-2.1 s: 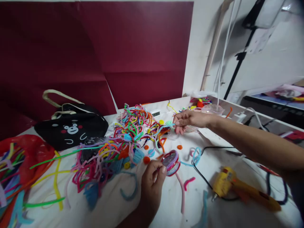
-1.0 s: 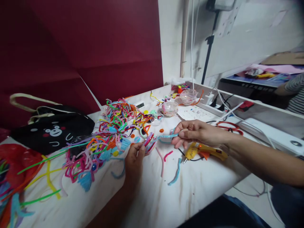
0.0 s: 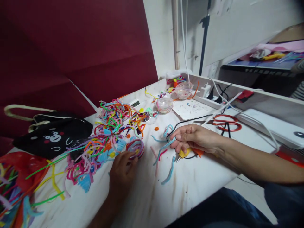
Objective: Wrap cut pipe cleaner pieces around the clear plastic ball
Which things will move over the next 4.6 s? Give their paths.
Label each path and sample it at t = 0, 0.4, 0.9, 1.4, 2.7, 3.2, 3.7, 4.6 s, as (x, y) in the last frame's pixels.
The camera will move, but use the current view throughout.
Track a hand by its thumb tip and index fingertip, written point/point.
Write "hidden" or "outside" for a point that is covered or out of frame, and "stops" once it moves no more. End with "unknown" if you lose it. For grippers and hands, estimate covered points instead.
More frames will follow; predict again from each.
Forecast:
light blue pipe cleaner piece: (163, 149) (170, 144) (164, 134) (162, 136) (168, 138) (167, 140) (170, 143) hidden
red-handled scissors: (223, 123) (223, 123) (223, 123) (223, 123) hidden hidden hidden (187, 158)
left hand: (134, 157)/(134, 154) (166, 146)/(168, 147) (165, 137)/(166, 143) (162, 135)/(165, 139) (171, 141)/(171, 147) (170, 143)/(174, 149) (171, 146)/(174, 156) (172, 148)/(177, 157)

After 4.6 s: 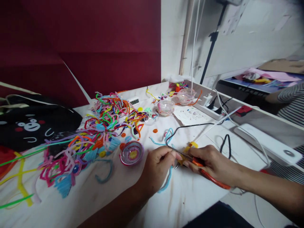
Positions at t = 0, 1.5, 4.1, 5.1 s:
light blue pipe cleaner piece: hidden hidden (170, 126) (137, 156)
red-handled scissors: (202, 168) (223, 120) (230, 140) (230, 140)
left hand: (177, 153)/(180, 164) (182, 123)/(181, 119) (177, 119)/(168, 120) (128, 157)/(119, 160)
right hand: (181, 171)/(196, 168) (212, 108)/(202, 128) (170, 141)/(169, 140) (141, 162)/(150, 163)

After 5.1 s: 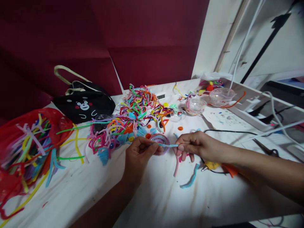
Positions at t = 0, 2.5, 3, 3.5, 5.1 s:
light blue pipe cleaner piece: (168, 146) (233, 120) (242, 118) (249, 124) (225, 110)
red-handled scissors: (272, 153) outside outside outside hidden
left hand: (161, 145)/(151, 145) (241, 124)/(229, 124) (254, 123)/(235, 126) (253, 131)/(242, 131) (222, 116)/(226, 112)
right hand: (173, 153)/(178, 156) (295, 169)/(285, 157) unknown

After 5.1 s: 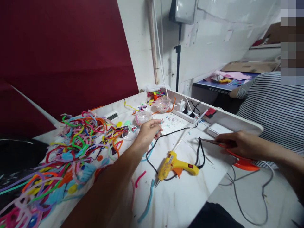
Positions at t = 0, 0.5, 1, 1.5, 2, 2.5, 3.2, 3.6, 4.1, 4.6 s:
light blue pipe cleaner piece: (161, 122) (159, 140) (162, 164) (149, 154) (146, 154) (145, 156) (113, 146) stops
left hand: (161, 127)/(163, 123) (161, 145)/(160, 140) (163, 169)/(165, 164) (154, 165)/(151, 153) (153, 163)/(147, 155) (148, 161)/(142, 150) (107, 147)/(111, 157) (106, 150)/(110, 156) (107, 150)/(115, 150) (104, 148)/(110, 149)

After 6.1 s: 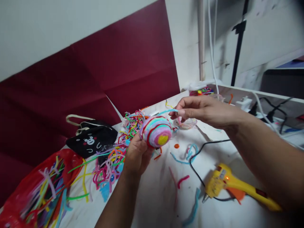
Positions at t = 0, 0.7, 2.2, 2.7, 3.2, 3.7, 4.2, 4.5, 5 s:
clear plastic half ball wrapped in pipe cleaners: (157, 132) (159, 131) (163, 138) (163, 142) (162, 143) (162, 144) (161, 138) stops
light blue pipe cleaner piece: (167, 112) (157, 116) (157, 122) (155, 126) (151, 136) (151, 137) (156, 123) (156, 121) (157, 119)
left hand: (150, 138)/(154, 125) (153, 138)/(153, 124) (151, 138)/(152, 137) (156, 139)/(159, 142) (160, 136)/(163, 140) (163, 140)/(162, 140) (154, 139)/(153, 140) (149, 138)/(149, 139) (150, 137)/(149, 138)
right hand: (172, 114)/(181, 116) (158, 123)/(167, 120) (159, 131)/(166, 125) (156, 135)/(165, 128) (157, 135)/(162, 137) (158, 136)/(161, 138) (159, 128)/(166, 125) stops

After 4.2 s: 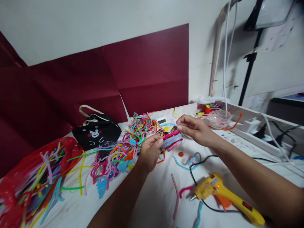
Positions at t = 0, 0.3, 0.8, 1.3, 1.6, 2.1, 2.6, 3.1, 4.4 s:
clear plastic half ball wrapped in pipe cleaners: (171, 141) (169, 140) (171, 139) (171, 141) (170, 140) (160, 139) (162, 140) (169, 140) (168, 138)
light blue pipe cleaner piece: (169, 125) (170, 122) (171, 121) (171, 121) (171, 121) (173, 118) (171, 121) (170, 131) (168, 136)
left hand: (165, 139)/(162, 141) (161, 137)/(158, 139) (163, 136)/(160, 138) (164, 137)/(162, 140) (162, 136)/(161, 139) (153, 130)/(158, 127) (155, 131)/(157, 127) (158, 133)/(161, 132) (166, 136)/(161, 145)
right hand: (173, 129)/(177, 128) (175, 127)/(179, 127) (176, 126)/(178, 127) (176, 128)/(179, 127) (176, 130)/(178, 127) (178, 126)/(178, 127) (172, 138)/(177, 130) (174, 141)/(179, 133) (174, 134)/(175, 138)

